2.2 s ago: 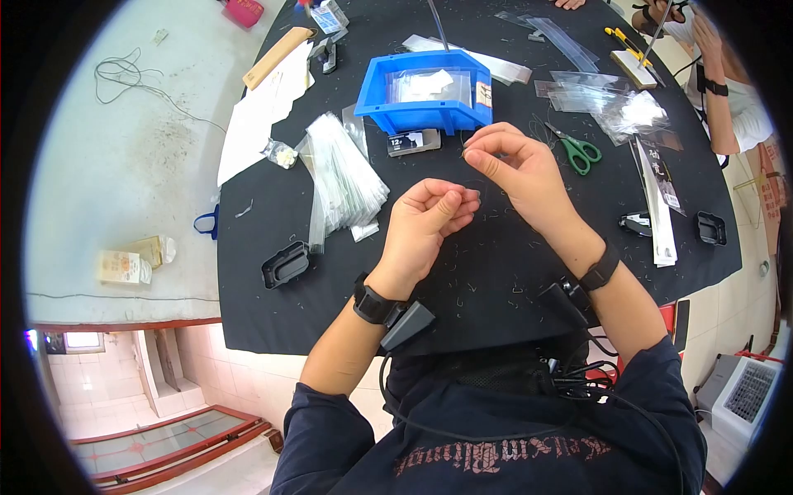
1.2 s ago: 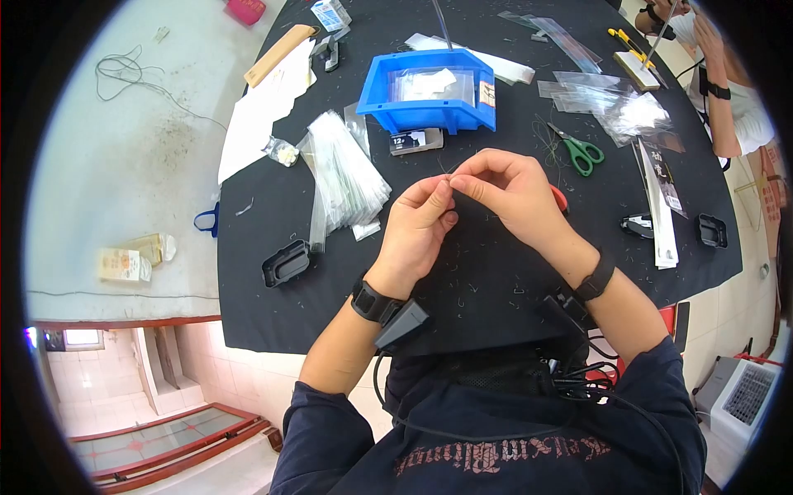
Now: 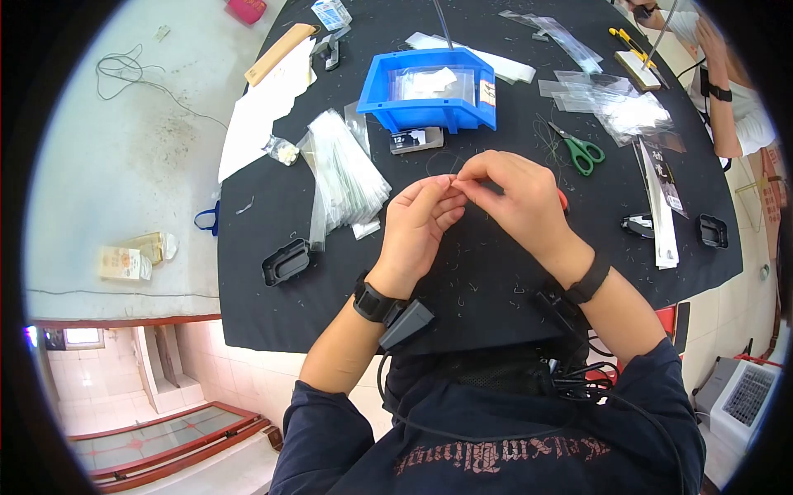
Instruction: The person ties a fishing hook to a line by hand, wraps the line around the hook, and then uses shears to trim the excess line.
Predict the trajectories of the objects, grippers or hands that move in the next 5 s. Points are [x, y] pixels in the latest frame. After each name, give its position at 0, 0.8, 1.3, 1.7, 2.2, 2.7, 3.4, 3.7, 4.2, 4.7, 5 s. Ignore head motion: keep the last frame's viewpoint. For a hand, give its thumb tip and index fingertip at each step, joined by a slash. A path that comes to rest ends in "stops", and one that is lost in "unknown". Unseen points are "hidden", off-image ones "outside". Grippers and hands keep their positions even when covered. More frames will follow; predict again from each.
small metal fishing hook: [452, 179] [451, 181] [457, 182] [475, 166] [512, 131] [464, 194] [467, 189] [465, 189] [460, 189] [458, 192] [462, 195]
thin fishing line: [442, 158] [439, 160] [445, 165] [450, 167] [461, 163] [462, 204] [461, 212] stops
left hand: [438, 179]/[451, 177] [438, 179]/[450, 175] [442, 181]/[453, 181] [385, 166]/[401, 164] [395, 172]/[418, 160] [455, 196]/[461, 194] [457, 199]/[463, 199] [457, 198]/[462, 198] [450, 188]/[457, 200] [447, 186]/[456, 197] [452, 195]/[455, 202]
right hand: [465, 183]/[473, 177] [459, 186]/[463, 174] [466, 181]/[468, 173] [484, 162]/[484, 161] [513, 127]/[517, 127] [476, 190]/[475, 186] [473, 183]/[471, 178] [473, 186]/[471, 183] [473, 190]/[468, 183] stops

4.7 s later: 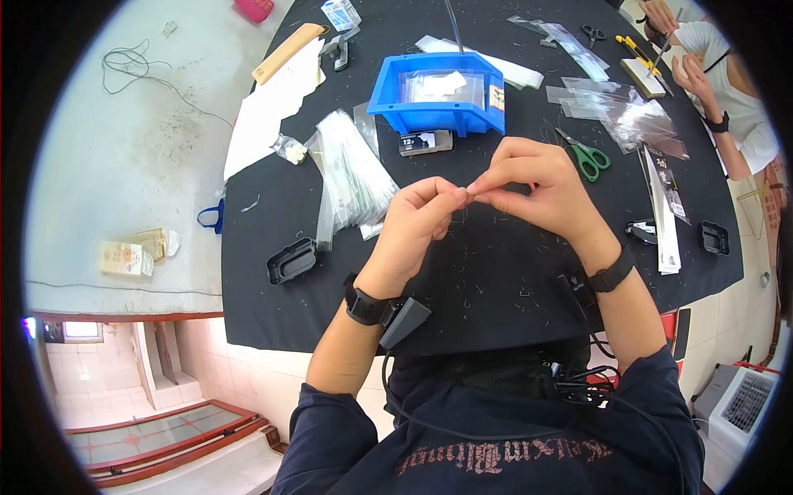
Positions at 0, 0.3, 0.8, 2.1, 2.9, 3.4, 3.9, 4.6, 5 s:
small metal fishing hook: [470, 194] [473, 198] [476, 195] [472, 192] [472, 193] [473, 194] [475, 195] [482, 184] [478, 193]
thin fishing line: [466, 208] [468, 213] [470, 209] [469, 206] [471, 204] [472, 205] [471, 204] stops
left hand: [458, 188]/[466, 199] [463, 198]/[466, 205] [457, 193]/[473, 204] [461, 194]/[472, 198] [465, 199]/[469, 201] [466, 201]/[470, 205] [464, 202]/[473, 203] [462, 206]/[456, 156] [466, 207]/[465, 163]
right hand: [487, 197]/[478, 186] [482, 199]/[478, 188] [486, 199]/[482, 190] [480, 193]/[476, 184] [484, 195]/[480, 182] [481, 194]/[479, 187] [485, 197]/[483, 191] [495, 182]/[493, 175] [490, 194]/[488, 187]

